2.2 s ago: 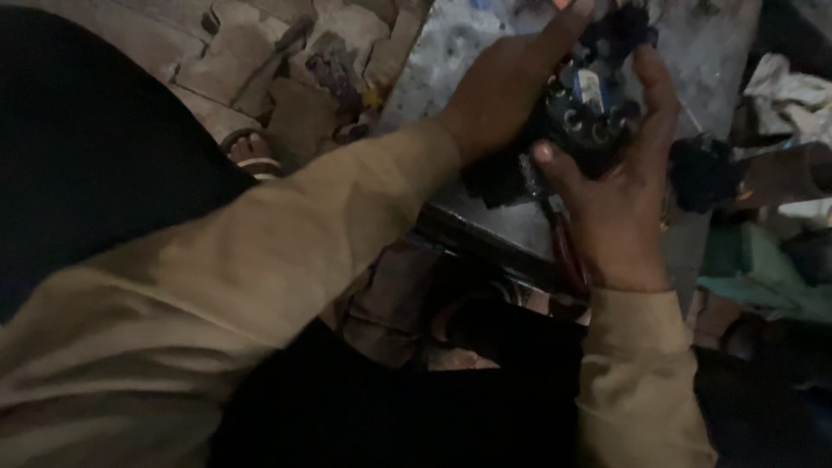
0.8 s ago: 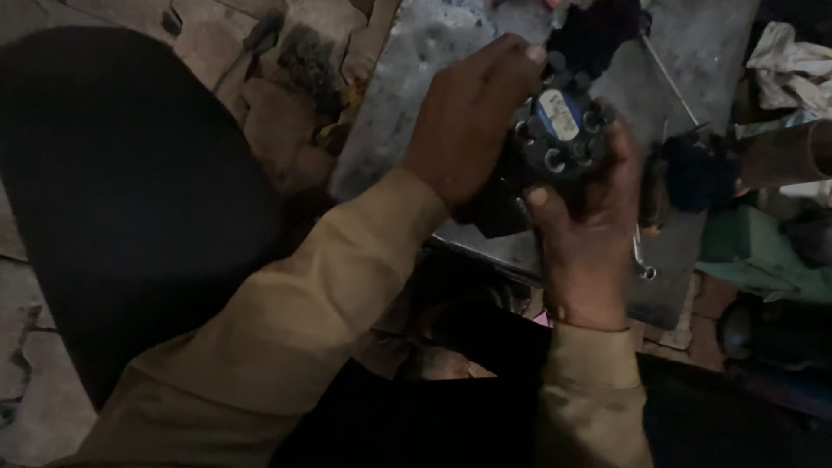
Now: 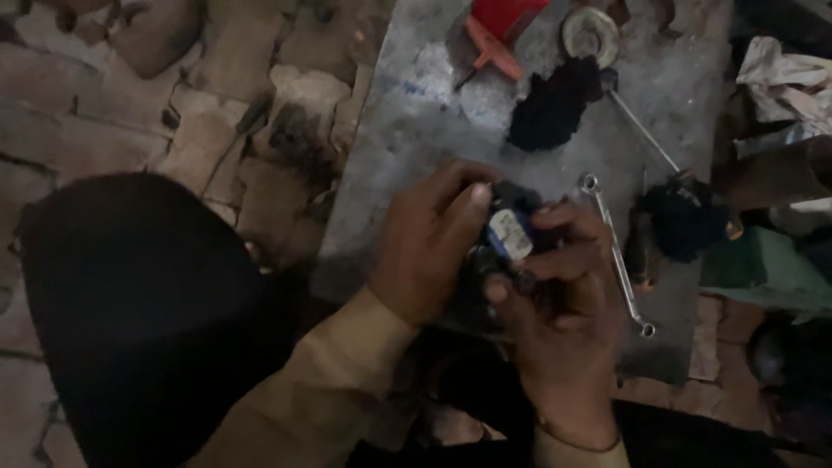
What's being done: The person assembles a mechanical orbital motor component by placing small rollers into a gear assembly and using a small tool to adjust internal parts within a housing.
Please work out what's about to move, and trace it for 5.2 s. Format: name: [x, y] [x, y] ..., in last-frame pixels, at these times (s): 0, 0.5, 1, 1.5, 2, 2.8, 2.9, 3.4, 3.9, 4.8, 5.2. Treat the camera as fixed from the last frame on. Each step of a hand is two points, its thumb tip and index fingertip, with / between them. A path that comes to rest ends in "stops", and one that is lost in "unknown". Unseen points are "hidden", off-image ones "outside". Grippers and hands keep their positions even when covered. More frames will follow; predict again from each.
black orbital motor with blue and white label: [504, 254] [492, 255] [492, 257] [478, 256] [457, 242] [417, 211] [431, 230] [368, 192] [389, 150] [384, 150] [383, 145]
left hand: [481, 186]/[497, 185] [476, 185]/[496, 183] [480, 195]/[494, 178] [452, 190]/[474, 177] [424, 310]/[471, 145] [383, 274]/[438, 134] [378, 264]/[436, 129] [368, 222]/[414, 107] [371, 205]/[409, 77] [358, 195]/[395, 66] [384, 179]/[388, 58]
right hand: [491, 279]/[533, 249] [503, 289]/[536, 223] [451, 311]/[545, 234] [427, 306]/[533, 237] [428, 296]/[527, 227] [516, 276]/[554, 226] [484, 254]/[499, 200] [387, 63]/[468, 67] [370, 171]/[441, 105] [352, 235]/[443, 145] [348, 231]/[448, 143]

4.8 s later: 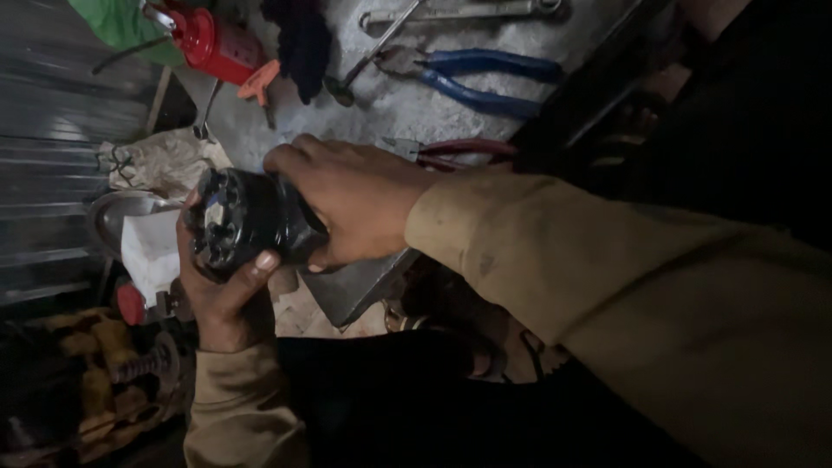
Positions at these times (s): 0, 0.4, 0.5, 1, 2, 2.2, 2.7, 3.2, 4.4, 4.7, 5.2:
black orbital motor with blue and white label: [254, 221] [257, 217] [257, 217] [271, 221] [296, 228] [301, 230] [315, 232] [326, 222] [356, 196] [349, 195] [350, 198]
left hand: [270, 257]/[209, 186] [277, 229]/[211, 185] [276, 227]/[210, 186] [304, 242]/[233, 191] [248, 258]/[246, 226] [266, 239]/[245, 220] [278, 231]/[292, 222] [254, 216]/[307, 175] [312, 190]/[319, 173] [325, 185]/[310, 175] [342, 190]/[317, 186]
right hand: [318, 269]/[274, 167] [319, 269]/[279, 159] [320, 269]/[280, 157] [329, 272]/[284, 167] [323, 273]/[299, 178] [302, 211]/[294, 173] [313, 191]/[314, 181] [325, 180]/[333, 179] [349, 143]/[346, 150] [324, 156]/[321, 151] [305, 164]/[312, 129]

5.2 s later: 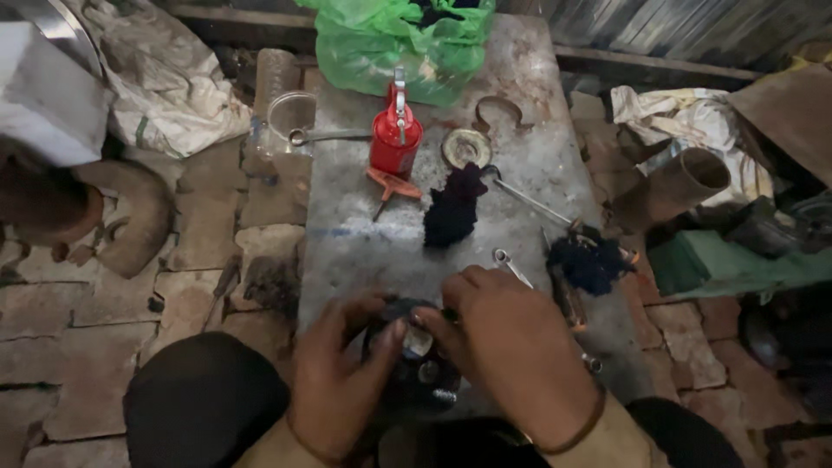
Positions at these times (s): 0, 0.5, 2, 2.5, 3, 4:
black orbital motor with blue and white label: [416, 358] [413, 355] [409, 355] [410, 355] [411, 351] [401, 350]
left hand: [397, 331]/[378, 307] [377, 353]/[382, 336] [373, 357]/[381, 342] [366, 361]/[373, 336] [374, 360]/[364, 340] [367, 318]/[367, 313]
right hand: [425, 320]/[452, 309] [429, 334]/[438, 312] [429, 330]/[438, 308] [441, 334]/[437, 308] [450, 371]/[434, 330] [438, 372]/[435, 342]

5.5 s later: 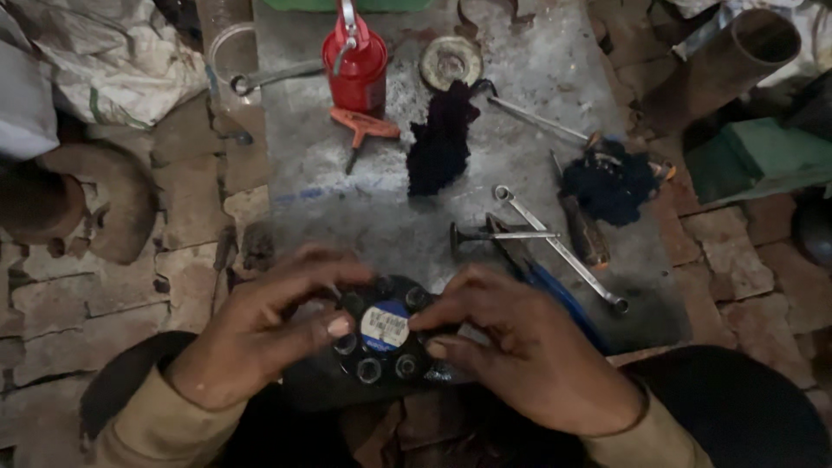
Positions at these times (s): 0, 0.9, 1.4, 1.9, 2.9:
left hand: [337, 320]/[356, 284] [332, 310]/[350, 283] [340, 305]/[351, 283] [346, 302]/[363, 284] [356, 299]/[374, 286]
right hand: [430, 356]/[426, 330] [423, 352]/[427, 321] [430, 348]/[423, 319] [429, 346]/[441, 318] [447, 344]/[435, 320]

